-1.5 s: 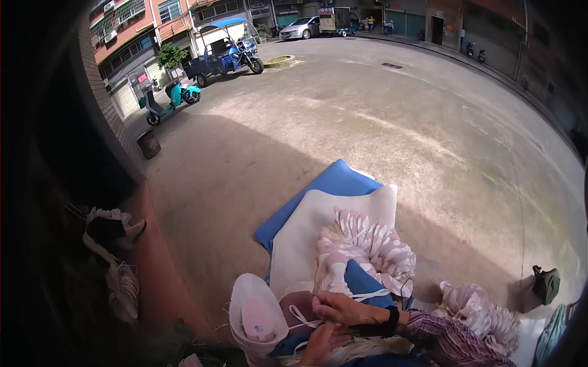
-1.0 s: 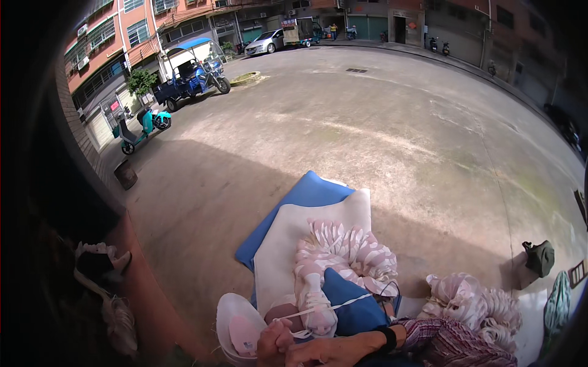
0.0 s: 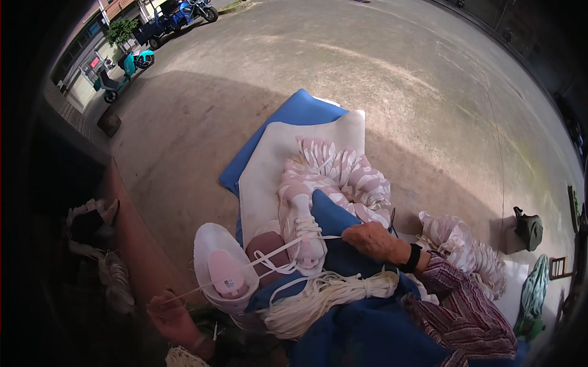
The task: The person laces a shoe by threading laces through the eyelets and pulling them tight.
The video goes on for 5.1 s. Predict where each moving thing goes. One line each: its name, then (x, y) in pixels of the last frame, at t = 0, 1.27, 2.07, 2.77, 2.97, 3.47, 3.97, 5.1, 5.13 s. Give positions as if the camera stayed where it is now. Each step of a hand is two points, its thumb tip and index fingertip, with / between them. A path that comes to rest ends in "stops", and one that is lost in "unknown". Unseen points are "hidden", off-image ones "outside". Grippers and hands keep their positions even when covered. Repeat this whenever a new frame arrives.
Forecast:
white and pink shoe upper: (307, 239) (302, 230) (300, 233) (300, 232) (299, 232) (296, 227) (293, 225) (300, 228) (300, 228)
left hand: (146, 309)/(147, 297) (290, 245)/(285, 242) (281, 246)/(277, 247) (278, 254)/(273, 253) (306, 272)/(306, 271) (297, 250)/(301, 239) (292, 249)/(294, 236) (186, 274)/(182, 261) (175, 277)/(170, 265)
right hand: (350, 240)/(353, 240) (317, 232)/(318, 227) (318, 230)/(321, 234) (321, 241)/(324, 233) (321, 243)/(323, 234) (322, 244)/(321, 236) (318, 252)/(320, 239) (364, 205)/(357, 205) (366, 200)/(358, 200)

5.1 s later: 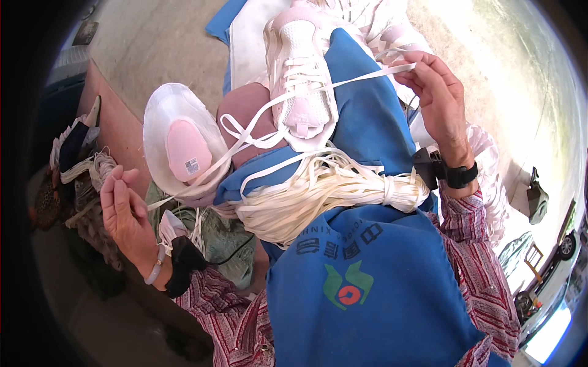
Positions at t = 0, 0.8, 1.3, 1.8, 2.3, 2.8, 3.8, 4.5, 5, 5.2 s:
white and pink shoe upper: (302, 81) (302, 81) (302, 81) (302, 81) (299, 85) (298, 83) (298, 74) (288, 90) (301, 78) (297, 77)
white flat shoelace: (301, 84) (295, 90) (298, 87) (299, 85) (300, 86) (300, 86) (303, 77) (289, 102) (305, 101) (301, 101)
left hand: (114, 187)/(110, 168) (257, 126)/(260, 125) (264, 100)/(264, 97) (267, 97)/(270, 98) (275, 95)/(268, 91) (281, 118)/(267, 94) (283, 101)/(284, 94) (357, 258)/(356, 260) (293, 144)/(308, 138) (288, 122)/(309, 121)
right hand: (418, 62)/(403, 57) (386, 99)/(376, 99) (352, 105)/(351, 100) (342, 95)/(344, 92) (337, 96)/(344, 97) (323, 114)/(344, 100) (334, 107)/(327, 95) (344, 204)/(339, 202) (298, 302)/(293, 294) (274, 318)/(273, 311)

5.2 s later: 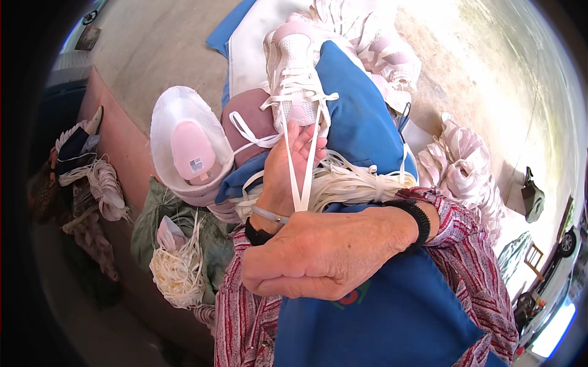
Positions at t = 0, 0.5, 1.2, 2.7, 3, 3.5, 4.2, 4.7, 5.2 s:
white flat shoelace: (299, 94) (298, 92) (294, 96) (294, 89) (288, 98) (282, 88) (293, 91) (298, 95) (306, 91)
left hand: (288, 124)/(307, 124) (296, 122)/(315, 127) (268, 145)/(289, 147) (252, 94)/(254, 93) (272, 98)/(267, 102) (269, 78)/(278, 84) (268, 83)/(274, 98) (264, 81)/(270, 98) (267, 100)/(261, 110)
right hand: (269, 292)/(269, 286) (243, 313)/(242, 301) (266, 249)/(261, 237) (329, 84)/(331, 79) (299, 96)/(297, 85) (290, 80)/(287, 73) (298, 147)/(299, 140) (343, 121)/(337, 122) (473, 70)/(446, 64)

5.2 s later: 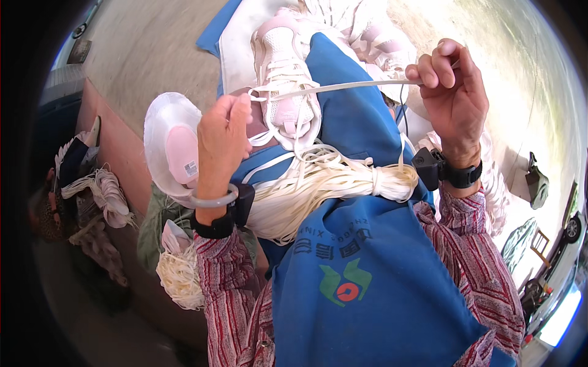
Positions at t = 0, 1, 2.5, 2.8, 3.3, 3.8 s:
white flat shoelace: (289, 89) (287, 101) (276, 97) (276, 95) (279, 97) (281, 94)
left hand: (253, 101)/(249, 111) (222, 146)/(228, 159) (229, 158)/(226, 155) (234, 160)/(231, 157) (271, 183)/(269, 175) (248, 123)/(248, 116)
right hand: (466, 53)/(436, 48) (347, 117)/(349, 114) (339, 118)/(337, 112) (333, 113)/(331, 107) (335, 102)/(332, 98) (339, 102)/(338, 99)

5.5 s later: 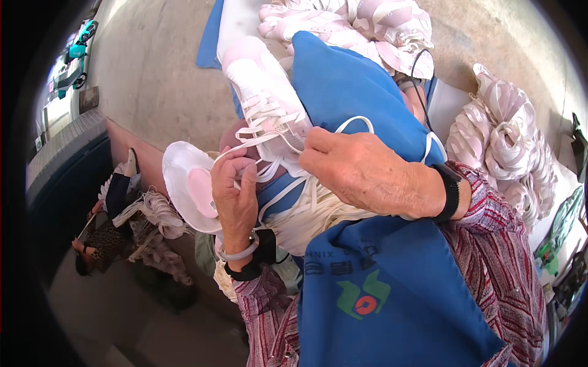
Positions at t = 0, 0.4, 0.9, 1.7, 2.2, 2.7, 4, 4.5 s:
white and pink shoe upper: (268, 108) (273, 119) (277, 118) (277, 118) (277, 118) (277, 118) (275, 125) (274, 117)
white flat shoelace: (269, 124) (270, 126) (274, 125) (276, 122) (277, 120) (280, 119) (274, 125) (277, 120)
left hand: (253, 167)/(251, 163) (252, 166)/(250, 163) (251, 163)/(249, 160) (256, 158)/(256, 151) (259, 148)/(257, 143) (262, 147)/(263, 144) (262, 153)/(259, 138) (277, 157)/(275, 153)
right hand: (327, 166)/(324, 156) (322, 175)/(316, 161) (336, 133)/(332, 124) (328, 121)/(332, 118) (327, 121)/(331, 117) (335, 118)/(338, 116) (324, 132)/(322, 126) (326, 121)/(328, 113)

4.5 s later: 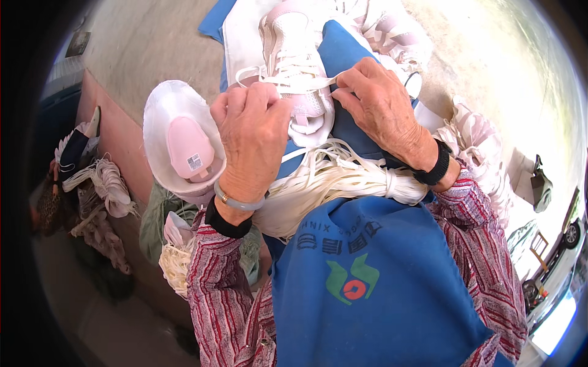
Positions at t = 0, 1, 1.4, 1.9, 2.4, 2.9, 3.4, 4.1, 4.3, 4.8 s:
white and pink shoe upper: (297, 73) (296, 72) (290, 77) (290, 77) (290, 77) (294, 72) (292, 68) (172, 156) (182, 143) (173, 147)
white flat shoelace: (297, 78) (296, 76) (291, 73) (289, 69) (290, 66) (289, 75) (269, 94) hidden hidden hidden
left hand: (285, 114)/(287, 108) (265, 82)/(272, 97) (262, 25)/(272, 35) (261, 82)/(261, 72) (243, 41)/(241, 43) (329, 141)/(316, 120) (316, 123)/(315, 110) (133, 193)/(143, 187) (142, 168)/(156, 163) (274, 99)/(258, 69)
right hand: (341, 94)/(344, 88) (340, 107)/(340, 86) (335, 85)/(336, 66) (287, 36)/(292, 36) (303, 34)/(317, 13) (300, 39)/(315, 36) (315, 34)/(296, 42) (309, 86)/(290, 74) (319, 82)/(303, 60) (322, 88)/(317, 64)

